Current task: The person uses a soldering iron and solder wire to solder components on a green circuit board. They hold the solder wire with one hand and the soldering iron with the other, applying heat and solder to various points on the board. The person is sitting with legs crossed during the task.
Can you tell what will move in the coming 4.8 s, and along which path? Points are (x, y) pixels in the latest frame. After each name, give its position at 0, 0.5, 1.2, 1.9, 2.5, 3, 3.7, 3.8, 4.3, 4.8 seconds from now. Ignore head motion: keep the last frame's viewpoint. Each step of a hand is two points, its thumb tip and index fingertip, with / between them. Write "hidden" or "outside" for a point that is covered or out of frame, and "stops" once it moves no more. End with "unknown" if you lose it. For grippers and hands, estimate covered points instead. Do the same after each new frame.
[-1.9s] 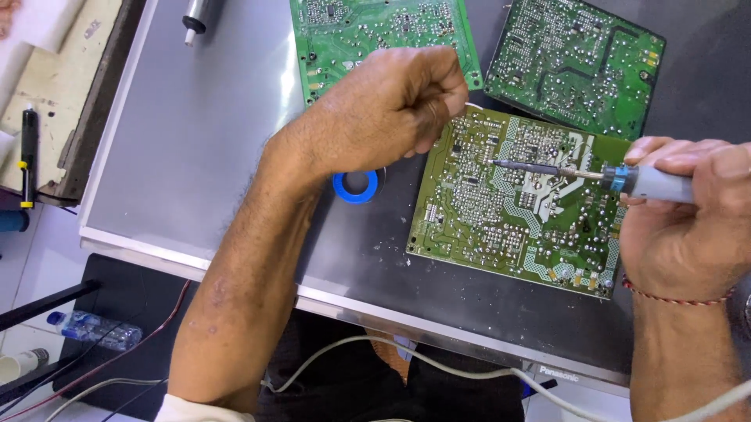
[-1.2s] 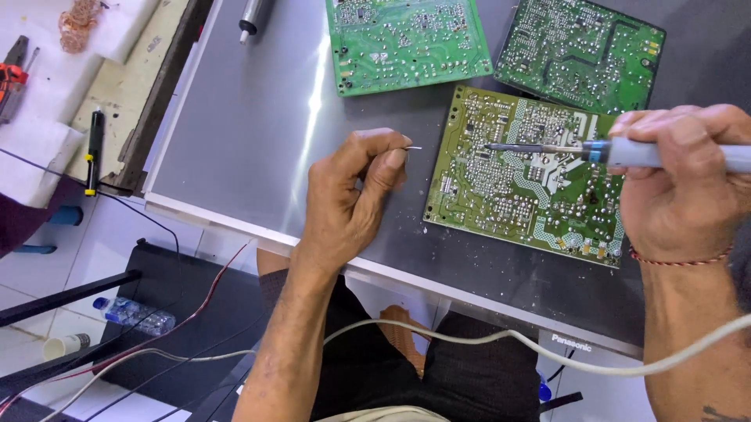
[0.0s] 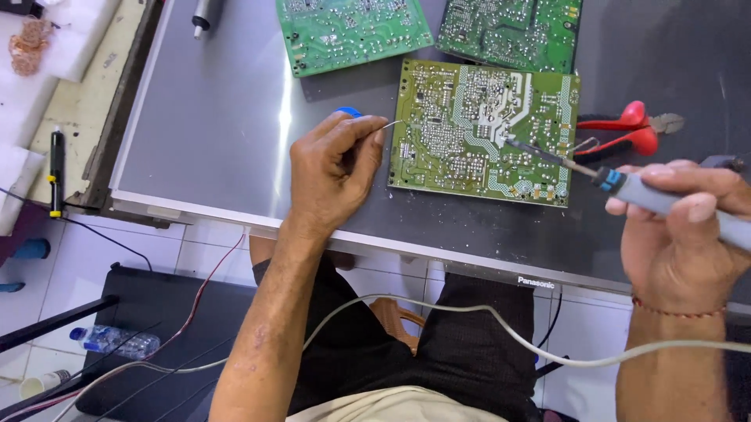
grey soldering iron with blue collar: (643, 193) (628, 215) (579, 208) (540, 209) (534, 211) stops
thin piece of solder wire: (388, 124) (393, 143) (419, 168) (420, 175) (421, 178) stops
left hand: (380, 132)/(387, 123) (391, 145)/(389, 141) (411, 174)/(413, 173) (408, 182)/(414, 181) (411, 183)/(417, 182) (413, 184)/(417, 182) stops
right hand: (694, 209)/(655, 185) (664, 229)/(641, 207) (604, 200)/(603, 203) (557, 208)/(572, 206) (549, 211)/(565, 209) stops

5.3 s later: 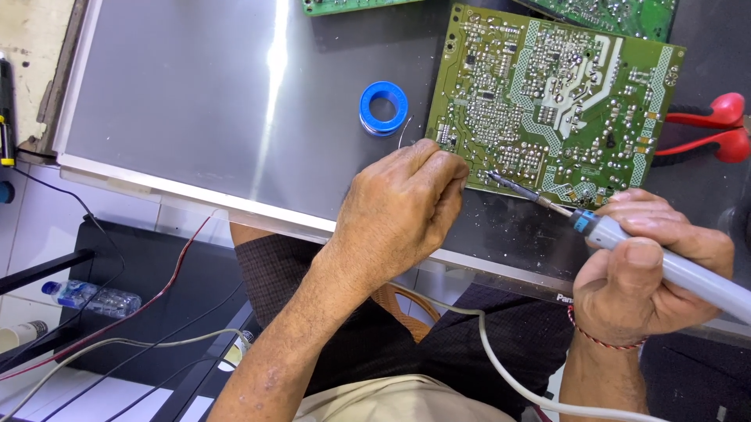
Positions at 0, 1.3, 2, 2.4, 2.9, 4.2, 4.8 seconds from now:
grey soldering iron with blue collar: (609, 234) (610, 231) (618, 233) (617, 232) (592, 232) stops
thin piece of solder wire: (469, 169) (473, 162) (449, 119) (461, 141) (449, 172) stops
left hand: (455, 178)/(456, 178) (462, 168)/(459, 166) (435, 137)/(439, 127) (446, 139)/(451, 132) (443, 170)/(434, 175) (439, 162)/(430, 177) (439, 163)/(430, 176)
right hand: (639, 243)/(649, 232) (638, 242)/(650, 234) (647, 253)/(656, 235) (648, 246)/(657, 232) (622, 244)/(632, 233) (610, 243)/(625, 229) (613, 244)/(628, 233)

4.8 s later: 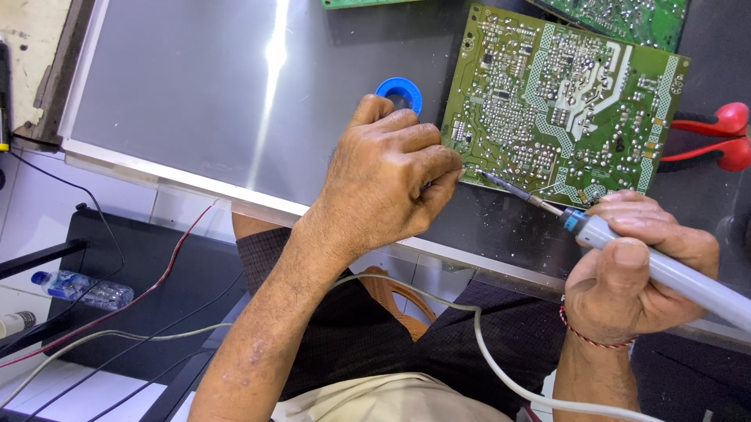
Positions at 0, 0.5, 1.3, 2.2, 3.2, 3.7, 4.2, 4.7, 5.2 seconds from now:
right hand: (626, 246)/(638, 236) (623, 245)/(633, 232) (622, 246)/(634, 233) (638, 248)/(646, 238) (625, 249)/(635, 239) (614, 250)/(629, 237) (605, 253)/(621, 237) stops

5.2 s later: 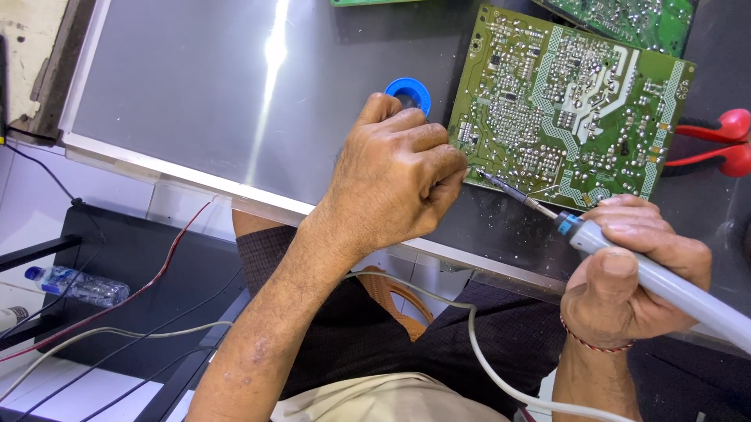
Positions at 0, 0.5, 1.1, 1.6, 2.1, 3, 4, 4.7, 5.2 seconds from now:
grey soldering iron with blue collar: (591, 238) (591, 238) (591, 238) (597, 239) (608, 237) (592, 239) (584, 236) stops
thin piece of solder wire: (469, 168) (469, 168) (468, 168) (468, 165) (476, 142) (467, 163) stops
left hand: (457, 159)/(447, 176) (452, 161)/(445, 178) (450, 161)/(436, 181) (455, 160)/(440, 177) (463, 138)/(462, 145) (465, 156)/(446, 165) (460, 156)/(443, 161) stops
right hand: (612, 256)/(627, 240) (612, 256)/(627, 240) (611, 256)/(626, 240) (622, 257)/(634, 241) (633, 250)/(646, 240) (618, 256)/(630, 240) (604, 256)/(622, 238) stops

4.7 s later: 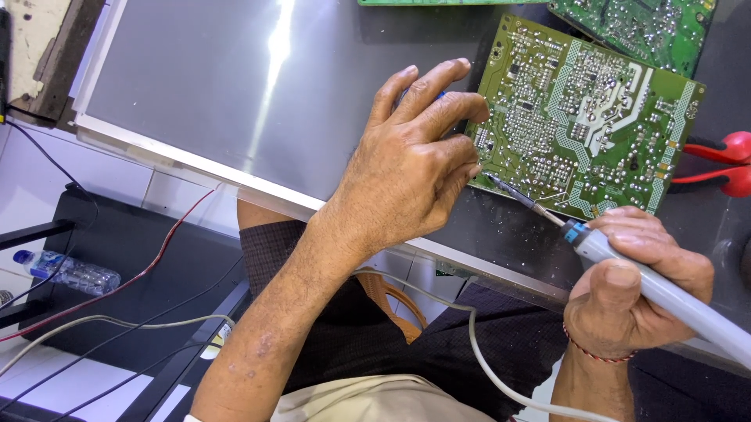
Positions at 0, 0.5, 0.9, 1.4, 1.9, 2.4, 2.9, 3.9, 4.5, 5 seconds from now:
thin piece of solder wire: (481, 170) (482, 170) (483, 169) (483, 170) (485, 169) (485, 169) (484, 171) (479, 131) (469, 154) (479, 149)
left hand: (479, 165)/(461, 170) (477, 162)/(460, 168) (479, 163)/(462, 166) (479, 161)/(466, 158) (482, 160)/(470, 156) (479, 158)/(469, 157) (480, 160)/(467, 161) (477, 121)/(460, 123) (459, 157)/(461, 159) (464, 156)/(466, 154)
right hand: (616, 267)/(632, 250) (616, 268)/(629, 251) (612, 265)/(630, 251) (612, 264)/(628, 250) (611, 265)/(627, 251) (612, 267)/(626, 251) (612, 265)/(628, 252) (624, 269)/(637, 252) (620, 259)/(633, 245) (620, 251)/(636, 238)

